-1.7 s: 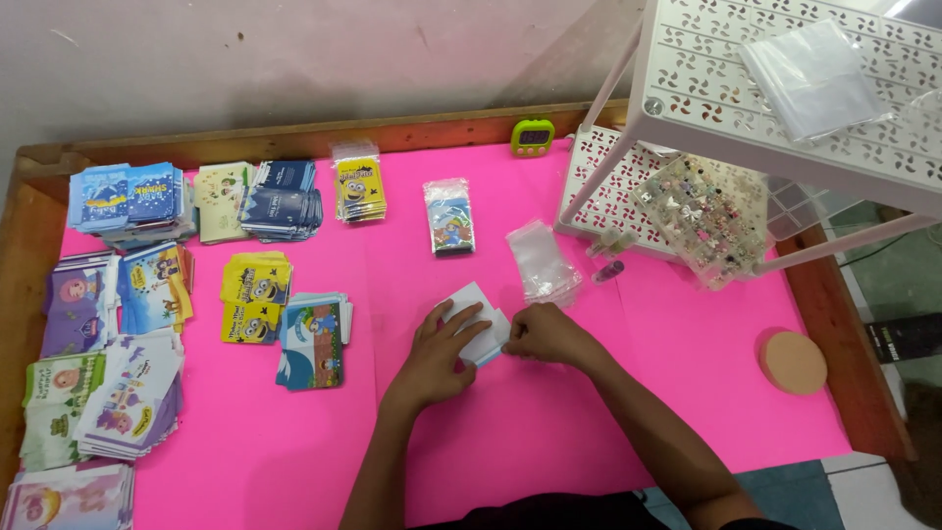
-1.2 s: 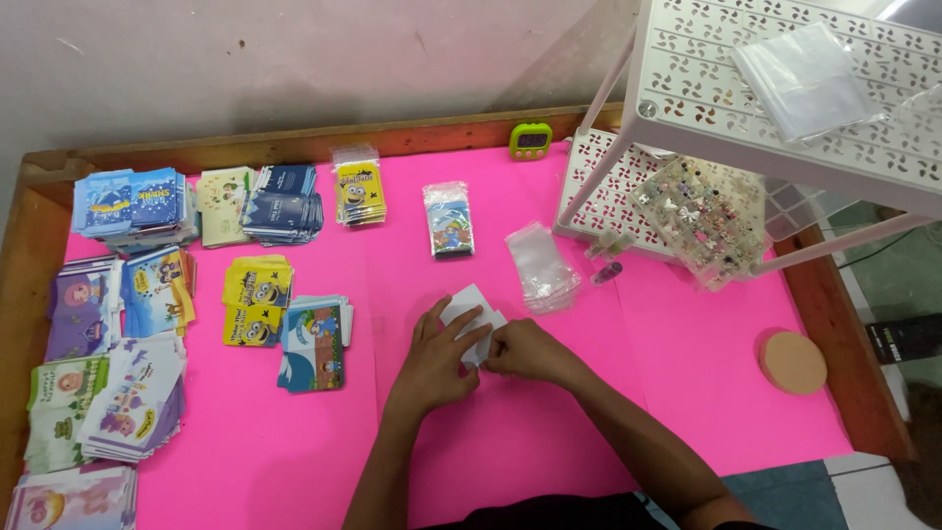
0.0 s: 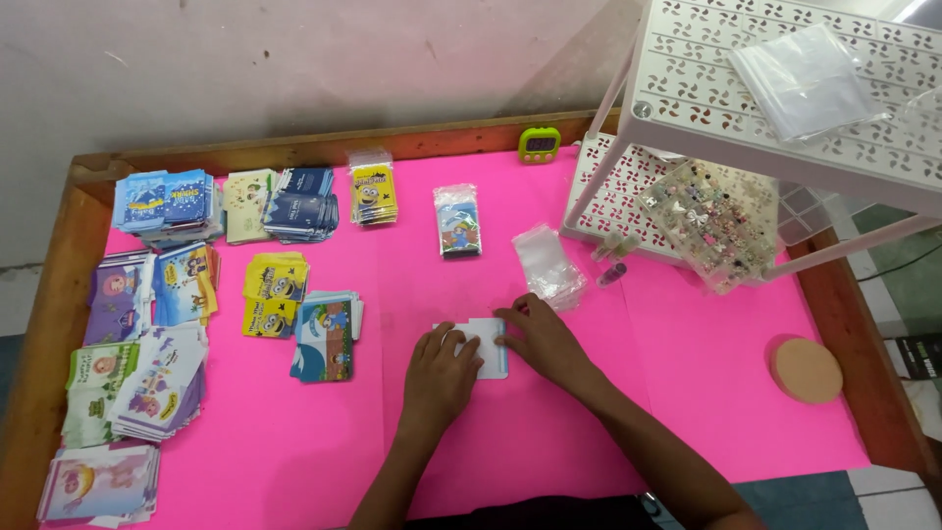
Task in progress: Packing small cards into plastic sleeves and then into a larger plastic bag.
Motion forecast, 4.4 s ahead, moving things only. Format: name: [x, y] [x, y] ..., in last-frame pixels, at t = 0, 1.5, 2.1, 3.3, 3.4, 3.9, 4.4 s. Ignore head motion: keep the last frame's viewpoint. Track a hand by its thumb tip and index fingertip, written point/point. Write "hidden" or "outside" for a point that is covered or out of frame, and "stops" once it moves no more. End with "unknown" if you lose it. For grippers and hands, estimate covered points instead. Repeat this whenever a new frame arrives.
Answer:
blue cartoon-printed card envelope: [474, 347] [471, 346] [471, 345] [471, 345] [470, 344] [468, 342] [455, 295]
left hand: [479, 359]/[475, 341] [473, 338]/[477, 324] [463, 340]/[476, 327] [464, 342]/[478, 325] [464, 343]/[479, 325] [458, 340]/[474, 323] [487, 341]/[491, 329]
right hand: [501, 337]/[496, 313] [487, 321]/[495, 327] [491, 315]/[500, 324] [502, 319]/[508, 325] [510, 319]/[516, 325] [499, 324]/[501, 319] [492, 304]/[488, 296]

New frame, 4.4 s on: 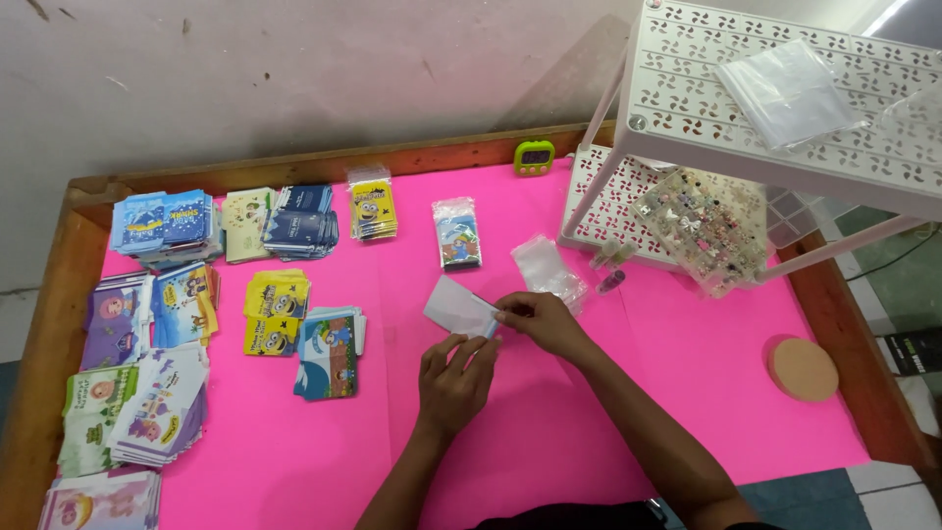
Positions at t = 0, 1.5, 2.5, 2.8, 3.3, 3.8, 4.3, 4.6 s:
blue cartoon-printed card envelope: [461, 309] [494, 281] [486, 300] [499, 306] [492, 321] [490, 342] [488, 350] [481, 346]
left hand: [495, 354]/[498, 341] [486, 310]/[480, 299] [491, 309]/[493, 304] [500, 318]/[497, 307] [494, 315]/[484, 302] [483, 314]/[484, 317] [485, 316]/[487, 321] [473, 315]/[476, 319]
right hand: [497, 317]/[493, 309] [502, 299]/[498, 323] [508, 305]/[497, 279] [514, 296]/[504, 303] [504, 310]/[500, 315] [491, 331]/[488, 333] [495, 327]/[490, 334] [494, 330]/[494, 339]

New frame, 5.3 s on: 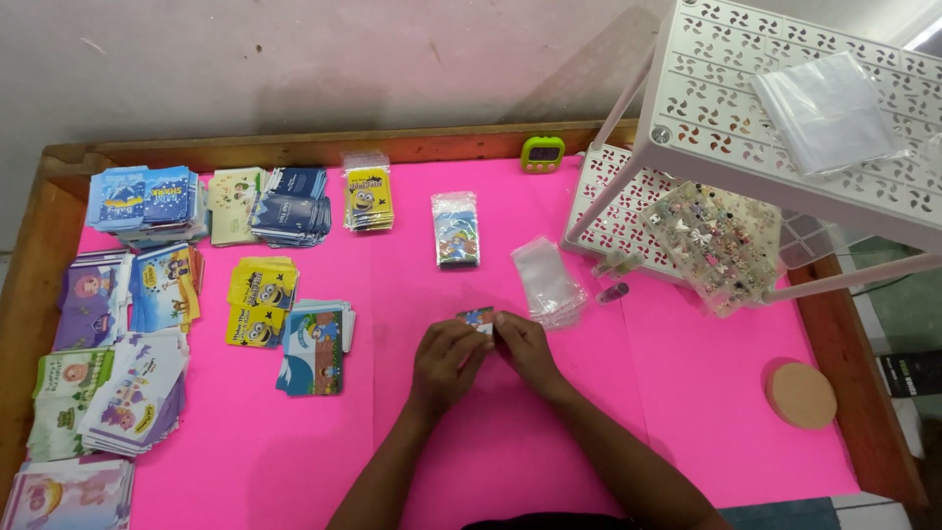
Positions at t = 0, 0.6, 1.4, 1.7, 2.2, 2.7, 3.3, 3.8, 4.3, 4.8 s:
blue cartoon-printed card envelope: [473, 324] [477, 357] [467, 358] [440, 326] [479, 320] [483, 312] [485, 310] [469, 309] [488, 346] [490, 360]
left hand: [490, 341]/[487, 336] [474, 324]/[468, 311] [452, 318]/[450, 327] [412, 307]/[420, 312] [459, 315]/[458, 314] [470, 320]/[464, 309] [470, 321]/[459, 309] [449, 319]/[448, 316] [472, 329]/[469, 335] [477, 333]/[476, 338]
right hand: [498, 319]/[489, 344] [482, 329]/[480, 347] [482, 340]/[485, 354] [490, 335]/[485, 344] [484, 323]/[485, 320] [475, 335]/[493, 305] [485, 332]/[507, 304] [520, 312]/[544, 292] [487, 327]/[485, 324] [485, 333]/[482, 332]

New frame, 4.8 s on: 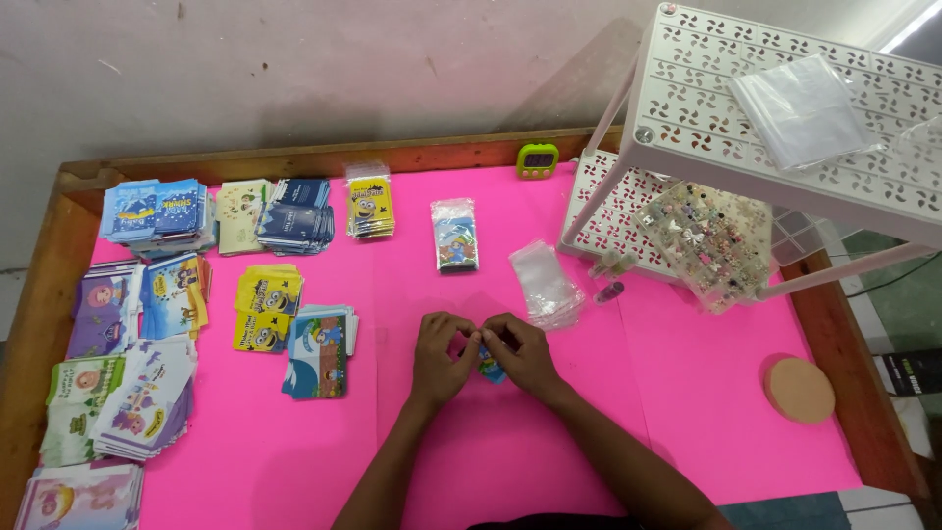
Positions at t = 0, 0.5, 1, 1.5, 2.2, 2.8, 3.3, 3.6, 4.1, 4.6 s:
blue cartoon-printed card envelope: [490, 358] [497, 346] [478, 346] [474, 366] [466, 346] [483, 365] [481, 366] [477, 367] [462, 354] [470, 347]
left hand: [477, 332]/[475, 337] [474, 336]/[472, 339] [470, 327]/[467, 326] [481, 332]/[478, 334] [453, 318]/[456, 320] [477, 331]/[476, 333] [474, 329]/[476, 335] [476, 330]/[477, 336] [448, 318]/[452, 324] [462, 325]/[454, 319]
right hand: [484, 332]/[482, 331] [498, 319]/[495, 321] [488, 325]/[489, 322] [485, 338]/[483, 344] [483, 334]/[485, 342] [485, 336]/[481, 342] [484, 336]/[481, 345] [485, 343]/[484, 348] [483, 345]/[486, 353] [526, 301]/[527, 305]

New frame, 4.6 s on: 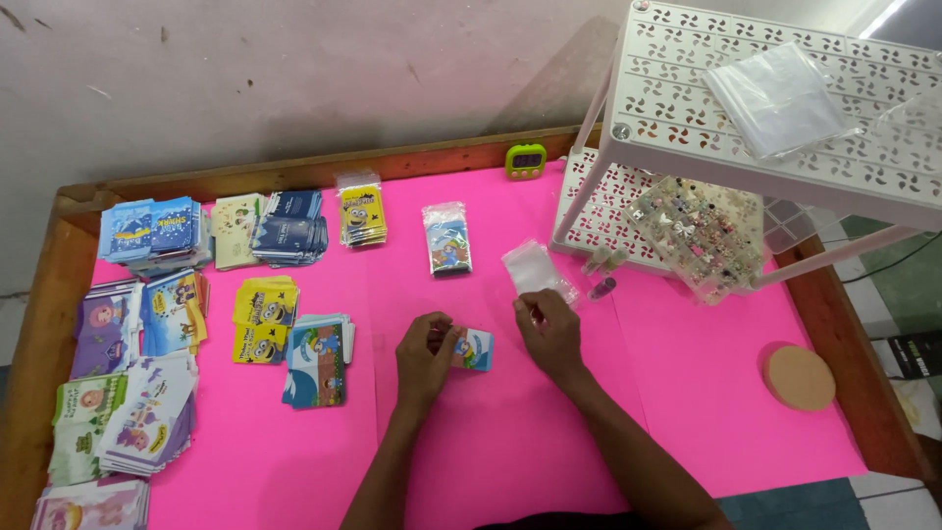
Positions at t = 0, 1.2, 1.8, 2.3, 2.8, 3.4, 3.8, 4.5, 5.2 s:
blue cartoon-printed card envelope: [465, 349] [467, 345] [471, 343] [485, 323] [474, 335] [475, 333] [464, 325] [454, 317] [447, 311]
small clear plastic sleeve: [534, 275] [438, 310] [413, 306] [421, 303] [436, 311] [442, 308] [459, 322] stops
left hand: [457, 327]/[449, 322] [431, 317]/[432, 297] [424, 313]/[400, 299] [426, 315]/[404, 302] [441, 317]/[418, 300] [452, 319]/[429, 297] [440, 315]/[418, 295] [452, 318]/[433, 300] [466, 314]/[459, 322]
right hand: [519, 301]/[520, 305] [476, 338]/[467, 314] [463, 353]/[473, 322] [490, 319]/[495, 303] [477, 331]/[482, 314] [476, 329]/[479, 310] [475, 336]/[480, 311] [482, 331]/[485, 306] [480, 331]/[482, 314]

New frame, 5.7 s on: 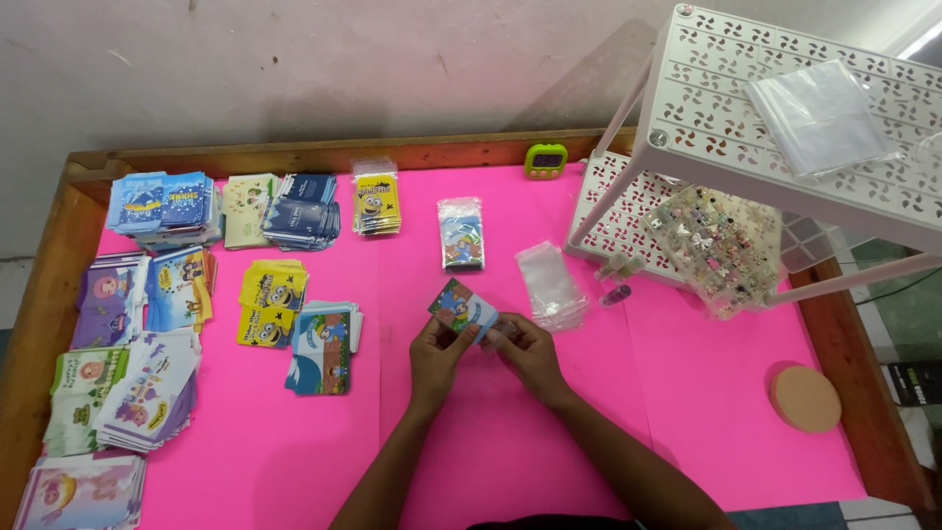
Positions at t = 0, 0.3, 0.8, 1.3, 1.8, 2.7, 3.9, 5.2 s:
blue cartoon-printed card envelope: [462, 311] [463, 311] [479, 317] [480, 316] [481, 316] [483, 315] [477, 324] [476, 309]
left hand: [486, 320]/[470, 314] [491, 321]/[470, 335] [467, 319]/[461, 316] [467, 319]/[462, 313] [471, 321]/[466, 313] [463, 320]/[463, 316] [451, 314]/[448, 314] [463, 319]/[462, 315]
right hand: [488, 334]/[485, 319] [488, 332]/[482, 320] [487, 331]/[490, 328] [489, 329]/[492, 324] [490, 331]/[497, 334] [484, 329]/[492, 334] [480, 338]/[486, 340] [495, 326]/[494, 320]

